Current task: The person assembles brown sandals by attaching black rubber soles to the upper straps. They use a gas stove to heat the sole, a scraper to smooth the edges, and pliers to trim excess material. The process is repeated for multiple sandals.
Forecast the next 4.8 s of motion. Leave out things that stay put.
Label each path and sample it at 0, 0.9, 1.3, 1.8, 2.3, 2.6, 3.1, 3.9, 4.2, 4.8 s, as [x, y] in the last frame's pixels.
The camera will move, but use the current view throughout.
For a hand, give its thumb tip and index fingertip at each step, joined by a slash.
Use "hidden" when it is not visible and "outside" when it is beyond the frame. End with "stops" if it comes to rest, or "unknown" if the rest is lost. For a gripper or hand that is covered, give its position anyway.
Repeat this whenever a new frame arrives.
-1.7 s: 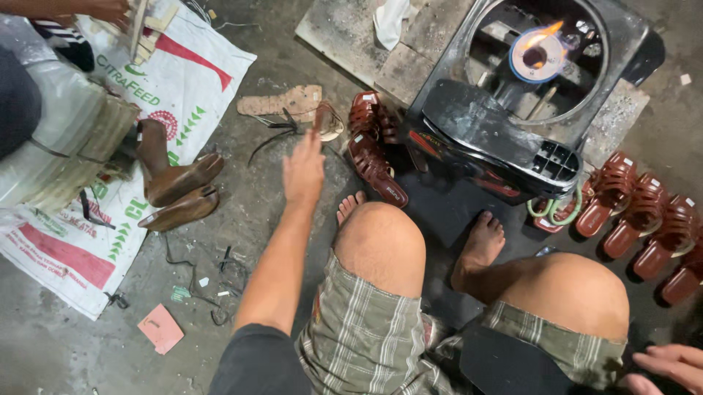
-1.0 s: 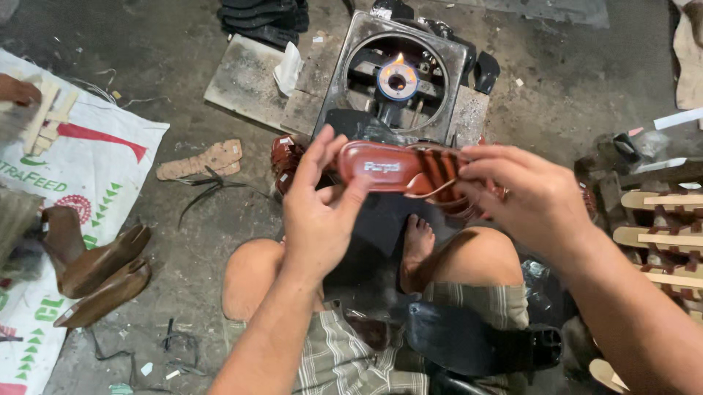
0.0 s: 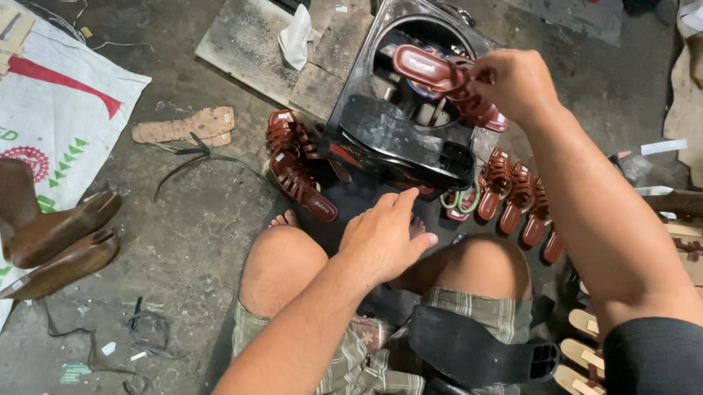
brown strappy sandal: [450, 86] [471, 380] outside outside outside outside outside [492, 384] [492, 381] outside
black rubber sole: [481, 349] [475, 340] outside outside outside outside outside outside outside outside
left hand: [431, 240]/[409, 188] [457, 336]/[448, 300] [468, 375]/[461, 331] outside/[493, 381] outside/[504, 394] outside/[495, 388] outside/[479, 374] outside/[441, 365] outside/[461, 353] outside/[504, 381]
right hand: [473, 88]/[473, 70] [525, 377]/[530, 361] outside outside outside/[501, 394] outside/[492, 392] outside/[494, 394] [558, 393]/[570, 382] [547, 392]/[566, 383] outside

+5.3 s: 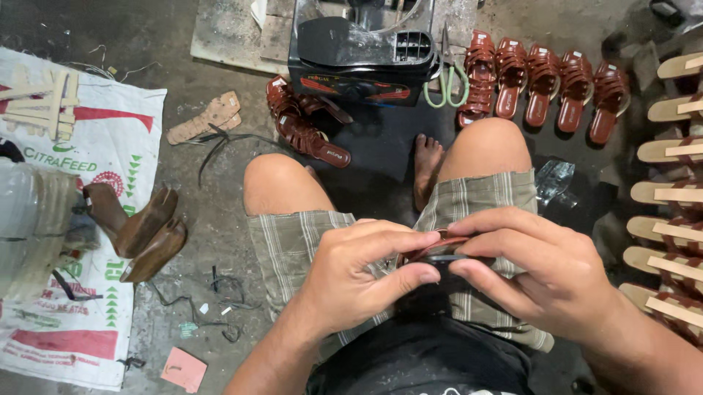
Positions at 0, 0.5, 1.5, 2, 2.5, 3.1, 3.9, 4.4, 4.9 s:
brown strappy sandal: [434, 244] [419, 208] [395, 241] [394, 223] [419, 224] [427, 219] [485, 236] [463, 270] [438, 261]
black rubber sole: [439, 269] [425, 254] [402, 222] [395, 212] [423, 215] [428, 211] [513, 248] [468, 254] [447, 234]
left hand: [430, 272]/[431, 237] [392, 221]/[393, 201] [313, 203]/[307, 186] [441, 235]/[448, 215] [450, 232]/[442, 220] [447, 224]/[443, 209] [481, 321]/[468, 272] [422, 327]/[397, 290] [444, 278]/[417, 241]
right hand: [459, 264]/[465, 246] [458, 223]/[455, 213] [461, 251]/[467, 212] [458, 237]/[464, 212] [481, 243]/[478, 216] [501, 230]/[481, 207] [507, 338]/[505, 289] [467, 338]/[448, 278] [445, 263]/[445, 236]

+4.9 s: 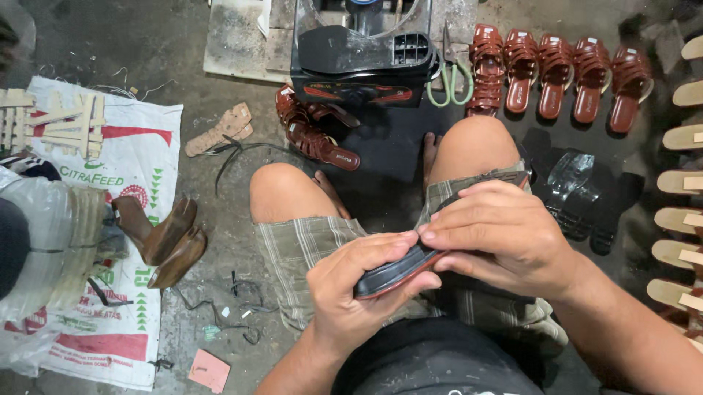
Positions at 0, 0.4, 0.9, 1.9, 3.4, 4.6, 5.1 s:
brown strappy sandal: [428, 263] [433, 260] [437, 276] [429, 211] [365, 283] [373, 282] [373, 281]
black rubber sole: [437, 236] [443, 229] [440, 241] hidden [383, 284] [390, 282] [391, 281]
black-handled metal tool: hidden hidden hidden hidden [517, 307] [466, 298] [460, 282]
left hand: [436, 281]/[404, 245] [423, 271]/[407, 248] [397, 316]/[411, 263] [378, 253]/[383, 214] [388, 352]/[364, 231] [400, 323]/[372, 233] [393, 312]/[372, 228]
right hand: [439, 265]/[435, 238] [439, 274]/[436, 251] [452, 278]/[448, 251] [451, 238]/[433, 228] [483, 330]/[472, 307] [436, 336]/[432, 325] [430, 322]/[424, 310]

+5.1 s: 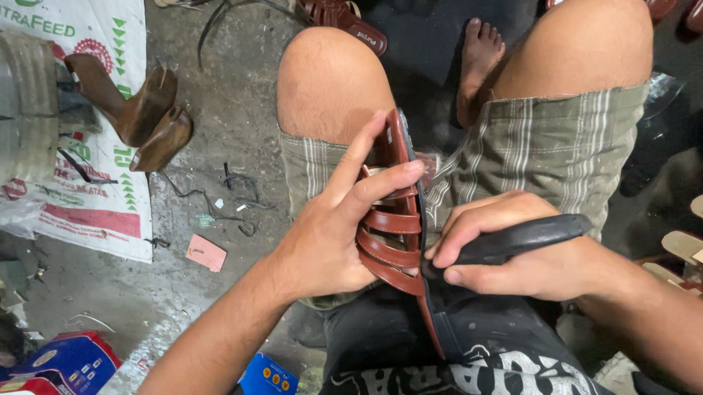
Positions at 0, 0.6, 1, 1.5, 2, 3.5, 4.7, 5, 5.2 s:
brown strappy sandal: [400, 233] [402, 239] [400, 246] [400, 248] [396, 241] [425, 224] [436, 191] stops
black rubber sole: [425, 236] [427, 242] [425, 249] [425, 250] [423, 246] [457, 229] [463, 194] [467, 196] [469, 197]
black-handled metal tool: [510, 242] [513, 254] [517, 250] [518, 243] [518, 228] [566, 212] [555, 167] [555, 161] [562, 147]
left hand: [416, 266]/[414, 165] [414, 275]/[394, 151] [409, 264]/[399, 156] [409, 251]/[406, 161] [401, 243]/[377, 118] [444, 223]/[448, 126] [449, 178]/[445, 76] [451, 192]/[454, 88] [450, 175]/[445, 58]
right hand: [458, 279]/[453, 266] [459, 271]/[459, 257] [464, 271]/[464, 256] [461, 262]/[464, 247] [458, 244]/[461, 229] [497, 233]/[502, 217] [494, 187]/[493, 175] [491, 195]/[486, 180] [504, 178]/[499, 164]

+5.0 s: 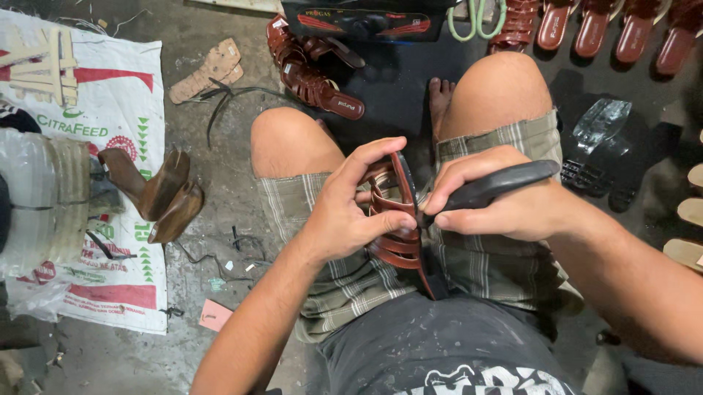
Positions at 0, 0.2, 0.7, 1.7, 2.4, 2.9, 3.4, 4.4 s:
brown strappy sandal: [400, 225] [397, 225] [401, 224] [422, 290] [433, 279] [411, 254] [416, 255] [418, 256]
black rubber sole: [423, 225] [422, 225] [428, 223] [443, 292] [441, 271] [424, 249] [429, 248] [434, 251]
black-handled metal tool: [490, 187] [488, 174] [515, 210] [539, 307] [521, 318] [526, 317] [523, 318] [534, 315]
left hand: [410, 223]/[395, 141] [401, 209]/[382, 120] [421, 246]/[406, 157] [442, 325]/[457, 240] [468, 313]/[432, 218] [428, 316]/[403, 200] [441, 329]/[416, 208] [445, 348]/[426, 234]
right hand: [446, 221]/[439, 209] [449, 206]/[443, 195] [473, 226]/[470, 211] [495, 327]/[494, 314] [476, 328]/[478, 283] [477, 331]/[476, 308] [480, 335]/[481, 323] [489, 346]/[486, 337]

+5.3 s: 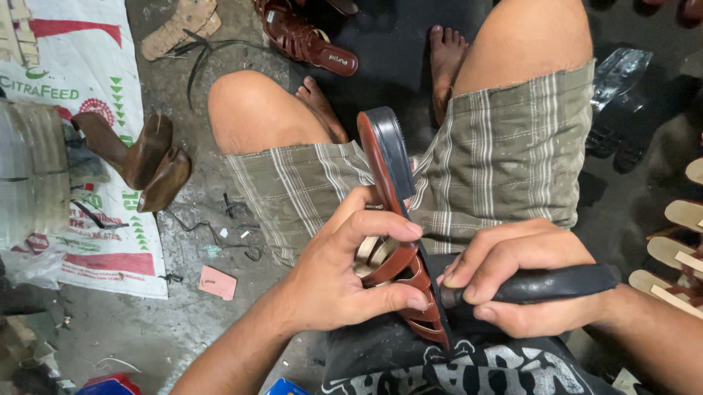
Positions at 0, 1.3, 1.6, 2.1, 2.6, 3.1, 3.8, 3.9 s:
brown strappy sandal: [402, 241] [408, 261] [415, 262] [414, 261] [419, 266] [421, 262] [418, 152] [461, 123]
black rubber sole: [415, 230] [423, 250] [430, 251] [428, 250] [433, 256] [434, 254] [349, 129] [394, 89]
black-handled metal tool: [532, 285] [535, 276] [554, 277] [540, 252] [534, 233] [548, 243] hidden hidden
left hand: [420, 306]/[404, 234] [410, 295]/[375, 181] [421, 290]/[387, 176] [414, 267]/[382, 165] [408, 263]/[387, 171] [411, 260]/[389, 147] [349, 157]/[421, 87] [371, 156]/[395, 64]
right hand: [484, 311]/[482, 299] [487, 307]/[485, 295] [490, 311]/[487, 298] [477, 287]/[474, 274] [479, 269]/[476, 254] [489, 270]/[478, 256] [463, 259]/[496, 179] [500, 223]/[553, 145]

